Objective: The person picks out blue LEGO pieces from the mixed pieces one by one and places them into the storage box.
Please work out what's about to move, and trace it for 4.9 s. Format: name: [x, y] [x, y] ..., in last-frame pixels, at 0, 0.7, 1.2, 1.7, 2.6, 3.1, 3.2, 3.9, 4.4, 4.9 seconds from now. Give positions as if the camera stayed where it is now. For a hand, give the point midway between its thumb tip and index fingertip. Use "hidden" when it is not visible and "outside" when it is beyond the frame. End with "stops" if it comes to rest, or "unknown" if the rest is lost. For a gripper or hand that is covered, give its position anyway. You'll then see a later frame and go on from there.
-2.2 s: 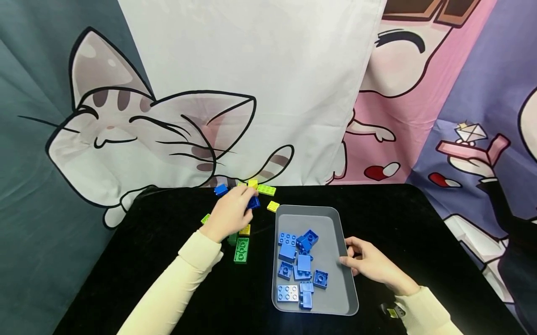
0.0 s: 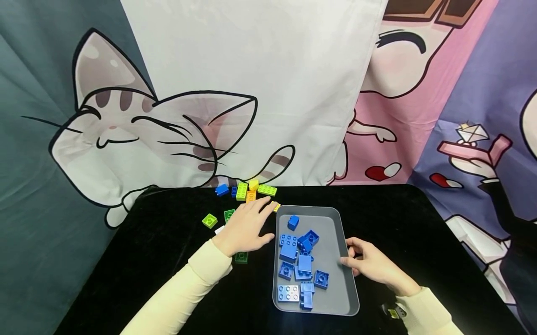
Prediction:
blue rectangular brick: [222, 190] [222, 190] [223, 190] [224, 191] [223, 193] [240, 194] [246, 198] [285, 223] [291, 228] [286, 228]
left hand: [274, 219] [245, 199] [229, 190] [224, 190] [221, 195] [241, 194] [247, 196] [287, 222] [293, 228] [293, 227]

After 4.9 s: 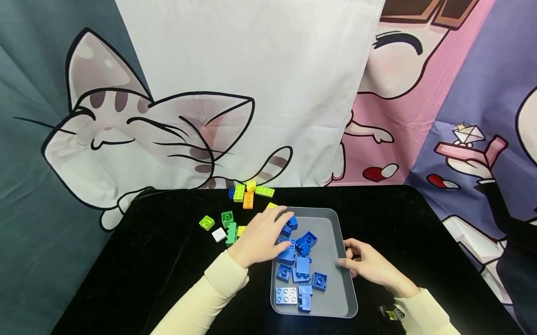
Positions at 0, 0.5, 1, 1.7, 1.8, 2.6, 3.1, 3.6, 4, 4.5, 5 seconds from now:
small dark blue brick: [232, 193] [232, 193] [232, 193] hidden hidden [231, 194] [230, 194] [244, 202] [266, 220] [278, 234] [278, 237]
left hand: [291, 228] [283, 223] [262, 210] [239, 197] [238, 195] [231, 194] [231, 194] [245, 202] [268, 220] [282, 234] [285, 234]

